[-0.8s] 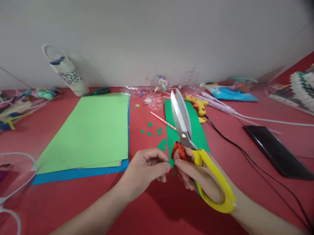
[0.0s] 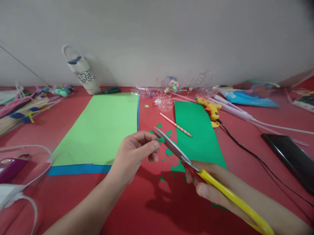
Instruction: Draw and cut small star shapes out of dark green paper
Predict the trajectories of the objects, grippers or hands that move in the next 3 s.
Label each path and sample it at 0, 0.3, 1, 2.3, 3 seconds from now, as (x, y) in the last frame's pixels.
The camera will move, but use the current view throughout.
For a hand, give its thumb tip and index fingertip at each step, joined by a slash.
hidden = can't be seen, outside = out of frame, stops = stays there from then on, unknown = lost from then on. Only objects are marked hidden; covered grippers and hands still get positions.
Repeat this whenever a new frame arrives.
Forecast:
right hand: (192, 189)/(202, 189) (190, 183)/(198, 188) (184, 181)/(201, 187) (177, 180)/(193, 191) (179, 180)/(194, 189)

